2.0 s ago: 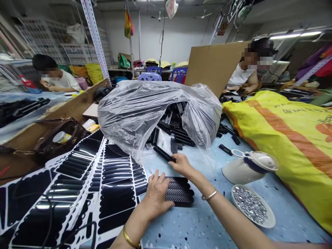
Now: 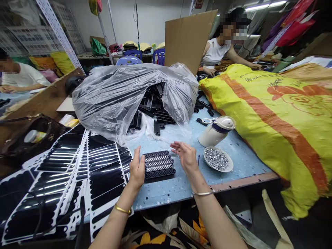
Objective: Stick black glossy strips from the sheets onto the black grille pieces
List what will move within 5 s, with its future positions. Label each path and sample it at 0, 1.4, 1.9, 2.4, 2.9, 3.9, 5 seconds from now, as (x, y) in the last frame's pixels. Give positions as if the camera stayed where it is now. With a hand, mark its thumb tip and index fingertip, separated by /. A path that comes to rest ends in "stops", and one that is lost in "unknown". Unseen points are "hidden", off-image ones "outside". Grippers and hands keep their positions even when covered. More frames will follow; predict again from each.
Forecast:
pinch of small silver rivets: hidden hidden hidden (213, 155) (218, 155) (157, 160) (158, 160)
left hand: (143, 156)/(141, 147) (144, 166)/(140, 155) (160, 180)/(153, 155) (160, 181)/(154, 156) (153, 173)/(145, 155) (144, 164)/(150, 158) (140, 160)/(145, 156)
right hand: (179, 142)/(173, 145) (215, 161)/(219, 159) (212, 158)/(212, 158) (213, 158)/(211, 158) (218, 155)/(214, 156) (163, 157)/(158, 158) (170, 157)/(163, 155)

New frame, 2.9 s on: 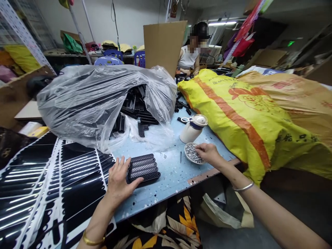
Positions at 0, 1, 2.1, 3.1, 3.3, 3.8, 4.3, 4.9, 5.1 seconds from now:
pinch of small silver rivets: (196, 149) (141, 161) stops
left hand: (139, 176)/(129, 158) (129, 167)/(136, 160) (124, 164)/(130, 159) (134, 162)/(137, 161) (131, 162)/(135, 161) (128, 170)/(135, 161) (126, 170)/(133, 161) (123, 172)/(132, 161) (120, 172)/(130, 162)
right hand: (196, 149)/(193, 150) (148, 158)/(143, 159) (155, 157)/(148, 155) (158, 160)/(149, 156) (158, 158)/(150, 154) (158, 162)/(148, 156) (164, 160)/(153, 156) stops

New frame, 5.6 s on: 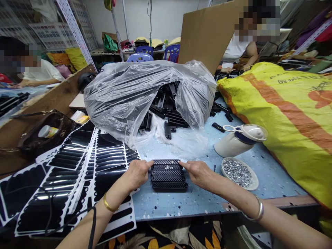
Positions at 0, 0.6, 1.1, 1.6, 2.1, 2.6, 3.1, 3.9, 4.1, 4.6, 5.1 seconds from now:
left hand: (143, 168)/(152, 164) (162, 167)/(162, 169) (157, 167)/(157, 171) (151, 174)/(159, 167) (148, 176)/(158, 167) (145, 177)/(157, 167) (139, 178)/(153, 168) (165, 169)/(164, 172) (165, 169)/(164, 173) (163, 171)/(162, 175) (156, 178)/(162, 176)
right hand: (190, 170)/(177, 164) (174, 162)/(173, 165) (180, 168)/(174, 166) (190, 177)/(175, 166) (197, 180)/(179, 167) (193, 179)/(177, 169) (193, 179)/(177, 167) (173, 169)/(171, 171) (177, 171)/(174, 174) (183, 174)/(175, 169) (189, 184)/(175, 170)

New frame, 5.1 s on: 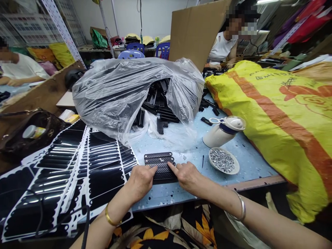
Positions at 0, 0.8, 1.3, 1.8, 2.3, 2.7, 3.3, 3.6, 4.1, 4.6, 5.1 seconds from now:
right hand: (180, 174)/(167, 163) (189, 176)/(173, 164) (189, 179)/(171, 163) (187, 176)/(172, 165) (189, 171)/(172, 163) (188, 172)/(173, 164) (185, 171)/(173, 165) (176, 165)/(176, 170) (174, 165)/(172, 166) (184, 169)/(172, 163) (188, 172)/(172, 165)

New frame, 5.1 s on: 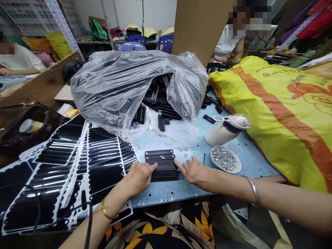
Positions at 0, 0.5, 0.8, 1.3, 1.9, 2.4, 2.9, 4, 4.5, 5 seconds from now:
left hand: (149, 170)/(157, 165) (149, 170)/(157, 164) (149, 170)/(157, 165) (149, 170)/(158, 164) (149, 170)/(158, 164) (149, 170)/(158, 165) (144, 170)/(154, 164) (158, 157)/(159, 160) (157, 164)/(157, 169) (153, 169)/(152, 172)
right hand: (189, 170)/(173, 163) (179, 166)/(171, 162) (175, 162)/(171, 164) (174, 162)/(172, 161) (184, 171)/(171, 162) (185, 169)/(172, 162) (185, 166)/(172, 163) (164, 157)/(164, 160) (167, 164)/(167, 169) (167, 167)/(166, 170)

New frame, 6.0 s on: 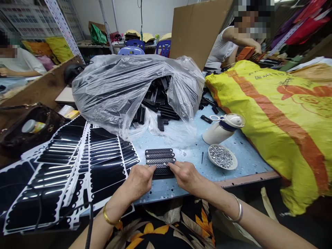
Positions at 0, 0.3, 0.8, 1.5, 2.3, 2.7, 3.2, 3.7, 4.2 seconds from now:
left hand: (151, 171)/(155, 171) (150, 171)/(154, 170) (149, 172)/(154, 171) (147, 172)/(153, 170) (142, 172)/(150, 168) (150, 182)/(157, 178) (153, 184)/(159, 174) stops
right hand: (176, 169)/(167, 168) (177, 172)/(166, 166) (188, 176)/(173, 165) (191, 178)/(173, 164) (180, 169)/(173, 165) (166, 165)/(165, 169) (176, 173)/(170, 167) (182, 183)/(171, 170) (185, 179)/(176, 172)

